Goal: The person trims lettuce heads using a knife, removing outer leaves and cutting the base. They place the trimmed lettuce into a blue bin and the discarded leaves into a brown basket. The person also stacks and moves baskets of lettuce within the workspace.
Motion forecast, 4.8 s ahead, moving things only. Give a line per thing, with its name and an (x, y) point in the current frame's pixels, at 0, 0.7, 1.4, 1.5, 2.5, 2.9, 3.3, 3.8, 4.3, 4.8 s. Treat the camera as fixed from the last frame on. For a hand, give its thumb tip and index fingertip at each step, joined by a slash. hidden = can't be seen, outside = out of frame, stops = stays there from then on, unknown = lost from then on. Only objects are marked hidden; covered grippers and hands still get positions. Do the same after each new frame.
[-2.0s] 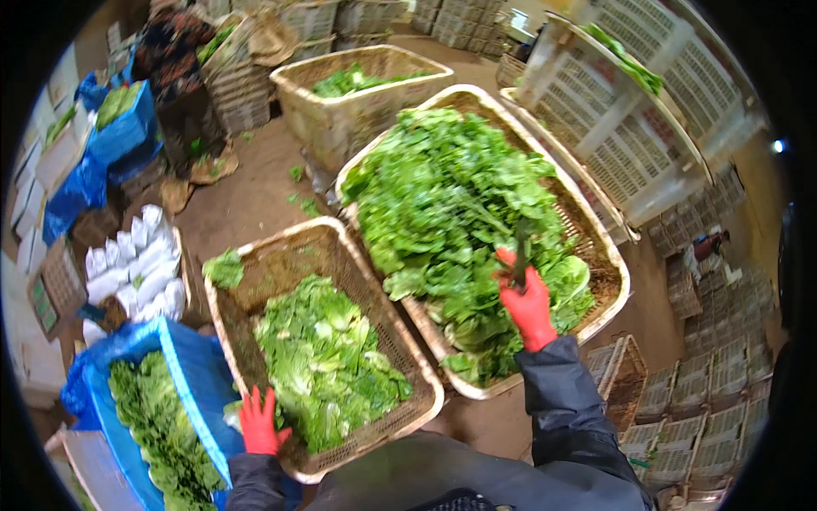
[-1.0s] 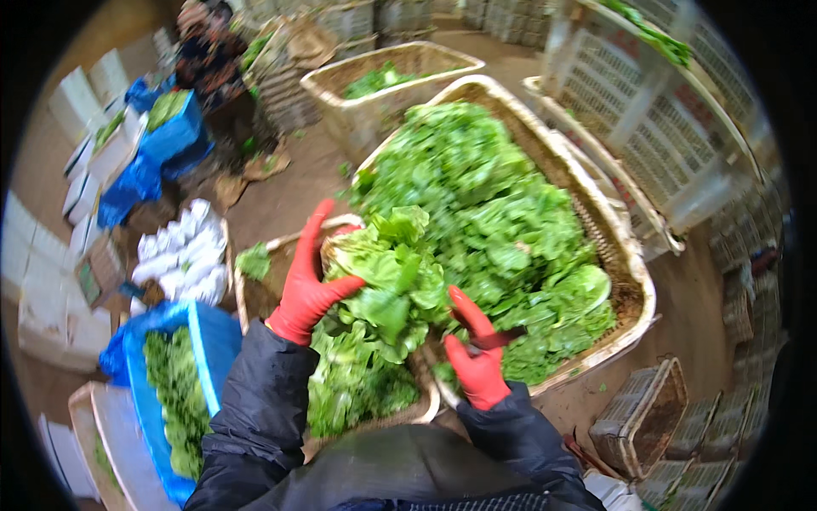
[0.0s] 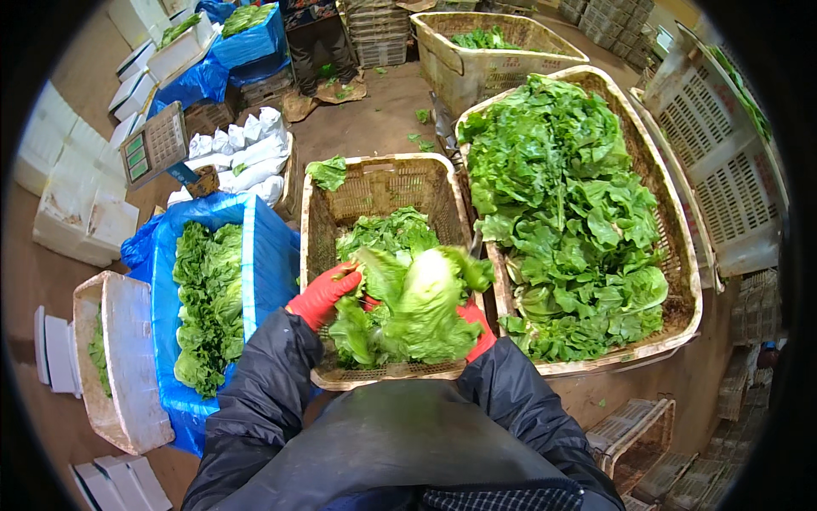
trimming knife: (400, 308) (448, 312) (506, 443) (511, 492) outside (579, 414) (639, 126) (632, 148) (448, 325) (448, 323)
small lettuce head: (421, 304) (407, 333) (457, 428) (482, 469) hidden hidden hidden hidden hidden hidden
romaine lettuce head: hidden hidden hidden hidden hidden hidden (593, 149) (581, 155) (381, 369) (367, 361)
left hand: (365, 286)/(371, 270) (397, 347)/(409, 292) (481, 416)/(488, 400) (496, 433)/(508, 417) (447, 450)/(466, 439) (398, 404)/(414, 385) (350, 368)/(349, 349) (378, 350)/(372, 324) (363, 362)/(368, 320) (349, 348)/(350, 315)
right hand: (442, 307)/(440, 280) (432, 324)/(434, 292) (471, 450)/(492, 434) (487, 493)/(496, 481) outside (572, 405)/(588, 392) (625, 160)/(628, 145) (602, 175)/(608, 152) (432, 347)/(428, 323) (450, 350)/(452, 330)

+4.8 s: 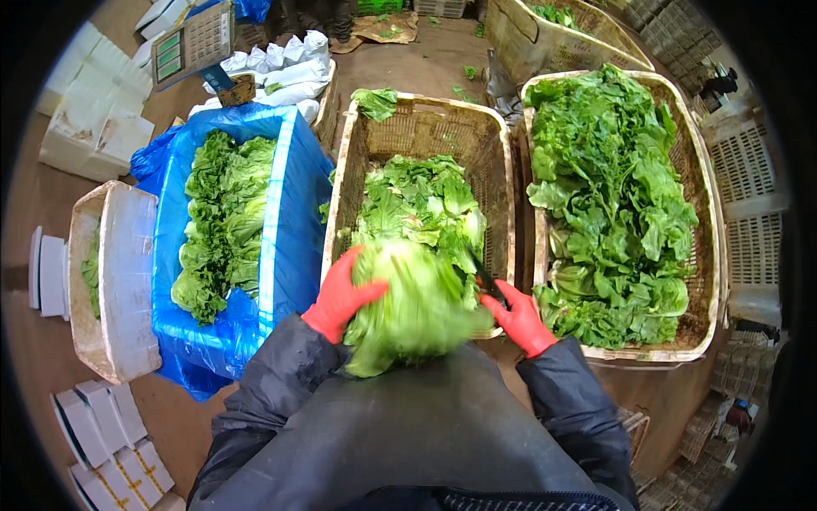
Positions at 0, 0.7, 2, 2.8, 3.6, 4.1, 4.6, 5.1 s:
trimming knife: (486, 278) (568, 246) (435, 232) (507, 212) (474, 274) (589, 100) (634, 154) (672, 219)
romaine lettuce head: (406, 304) (545, 270) (422, 296) (464, 258) (257, 210) (239, 208) (252, 246) hidden
leafy lettuce head: hidden hidden hidden hidden (562, 132) (577, 141) (562, 184) (686, 286)
left hand: (390, 287)/(392, 250) (454, 255)/(454, 237) (373, 277)/(410, 229) (417, 247)/(403, 188) (265, 250)/(265, 220) (262, 239)/(248, 209) (476, 183)/(495, 182) (652, 233)/(641, 221)
right hand: (485, 307)/(488, 287) (527, 279)/(526, 240) (434, 266)/(425, 217) (469, 241)/(457, 214) (449, 281)/(458, 261) (589, 124)/(601, 116) (562, 258)/(573, 243) (636, 327)/(647, 317)

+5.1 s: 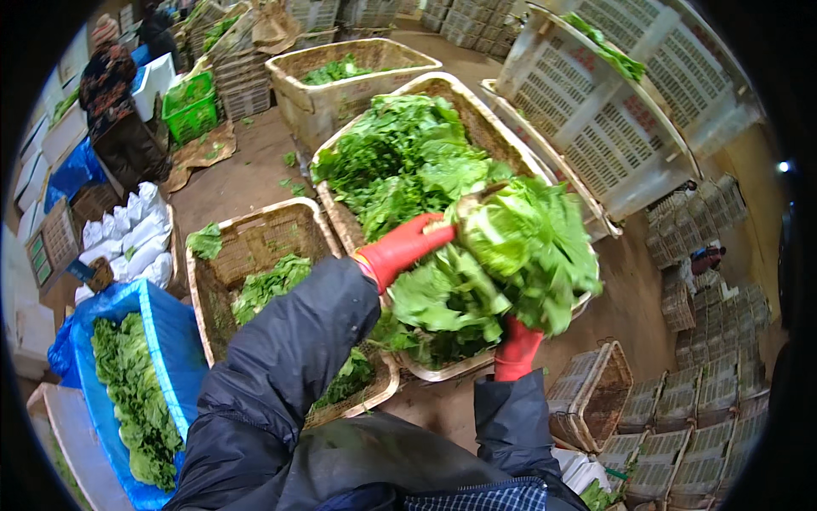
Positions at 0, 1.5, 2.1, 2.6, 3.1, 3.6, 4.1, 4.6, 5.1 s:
trimming knife: (480, 197) (398, 273) (420, 260) (439, 248) (470, 273) (529, 249) (457, 289) (380, 329) (340, 341)
leafy lettuce head: (521, 249) (307, 402) (322, 394) (296, 429) (288, 424) (300, 411) (293, 412) (295, 425) (282, 427)
large leafy lettuce head: hidden (407, 315) (486, 253) (464, 268) (456, 267) (477, 271) (533, 230) (499, 257) (499, 257)
left hand: (447, 235)/(443, 225) (278, 407)/(290, 359) (296, 397)/(305, 348) (284, 421)/(283, 368) (271, 424)/(264, 377) (283, 408)/(283, 366) (269, 409)/(262, 360) (288, 421)/(286, 376) (283, 429)/(278, 383)
right hand: (503, 312)/(510, 294) (424, 293)/(418, 278) (525, 246)/(525, 235) (435, 270)/(433, 259) (468, 283)/(477, 242) (508, 266)/(523, 238) (534, 236)/(543, 201) (375, 359)/(370, 349) (352, 352)/(338, 334)

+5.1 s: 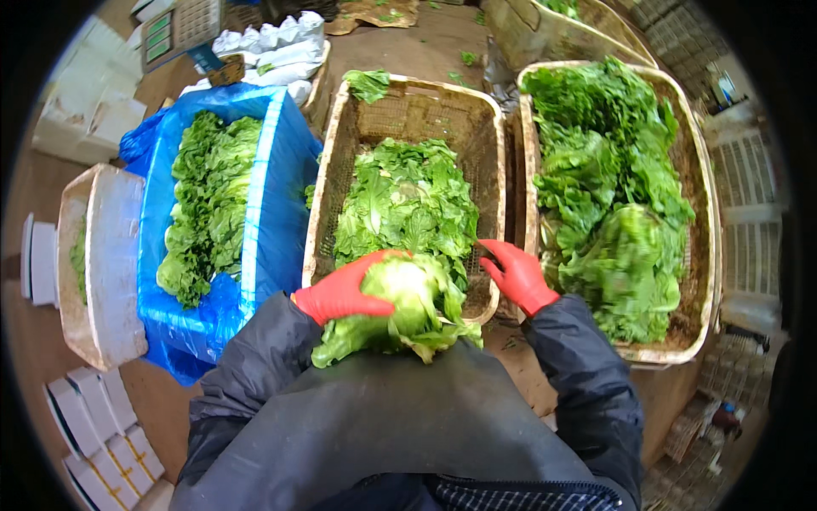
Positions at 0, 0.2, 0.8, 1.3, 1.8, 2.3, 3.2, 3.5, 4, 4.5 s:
trimming knife: (484, 250) (488, 242) (501, 212) (479, 245) (432, 266) hidden hidden (519, 277) (410, 296) (521, 192)
leafy lettuce head: (400, 307) (409, 254) (422, 221) (413, 222) (219, 273) (245, 241) (228, 254) stops
large leafy lettuce head: (623, 262) (623, 262) (623, 262) (623, 262) (623, 262) (413, 204) (422, 198) (388, 294) (393, 322) (435, 248)
left hand: (392, 308)/(408, 256) (371, 234)/(386, 205) (399, 205)/(390, 158) (398, 270)/(368, 183) (212, 281)/(226, 250) (253, 287)/(258, 262) (327, 223)/(347, 219) (389, 240)/(418, 249) (405, 279)/(431, 283) (389, 233)/(399, 219)
right hand: (488, 268)/(486, 243) (453, 262)/(436, 227) (456, 245)/(461, 215) (446, 274)/(446, 245) (436, 291)/(441, 269) (429, 182)/(427, 170) (448, 289)/(451, 259) (505, 294)/(508, 292) (476, 291)/(466, 276) (479, 241)/(467, 219)

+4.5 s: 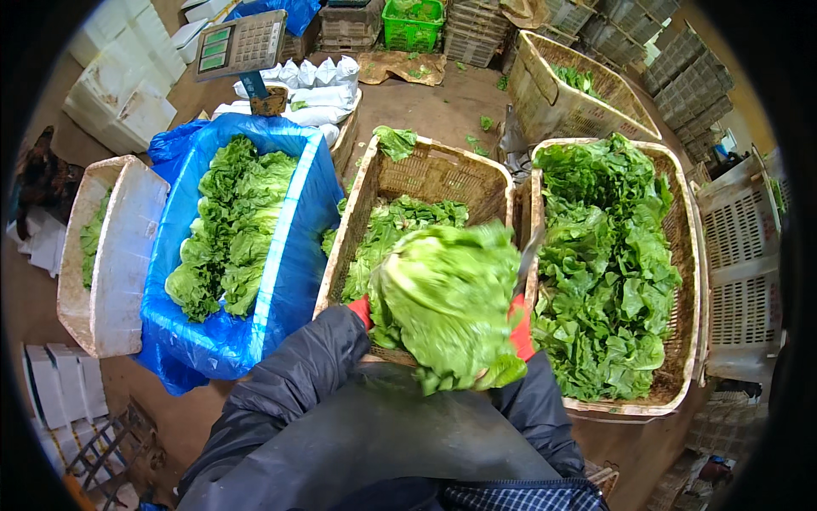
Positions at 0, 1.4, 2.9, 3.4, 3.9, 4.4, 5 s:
trimming knife: (527, 262) (386, 394) hidden (660, 260) (657, 337) (578, 378) (419, 348)
large leafy lettuce head: (449, 304) (391, 354) hidden hidden hidden hidden hidden
pale green lettuce head: hidden hidden (646, 253) (628, 262) (643, 325) (558, 325) (396, 357)
left hand: (403, 286)/(412, 275) (420, 322)/(441, 310) (163, 217)/(169, 205) (210, 252)/(225, 241) (382, 220)/(400, 211) (478, 369)/(530, 274) (408, 331)/(424, 323)
right hand: (486, 302)/(478, 281) (454, 333)/(425, 323) (609, 292)/(620, 274) (650, 288)/(649, 284) (645, 341)/(659, 329) (569, 368)/(586, 333) (477, 348)/(473, 333)

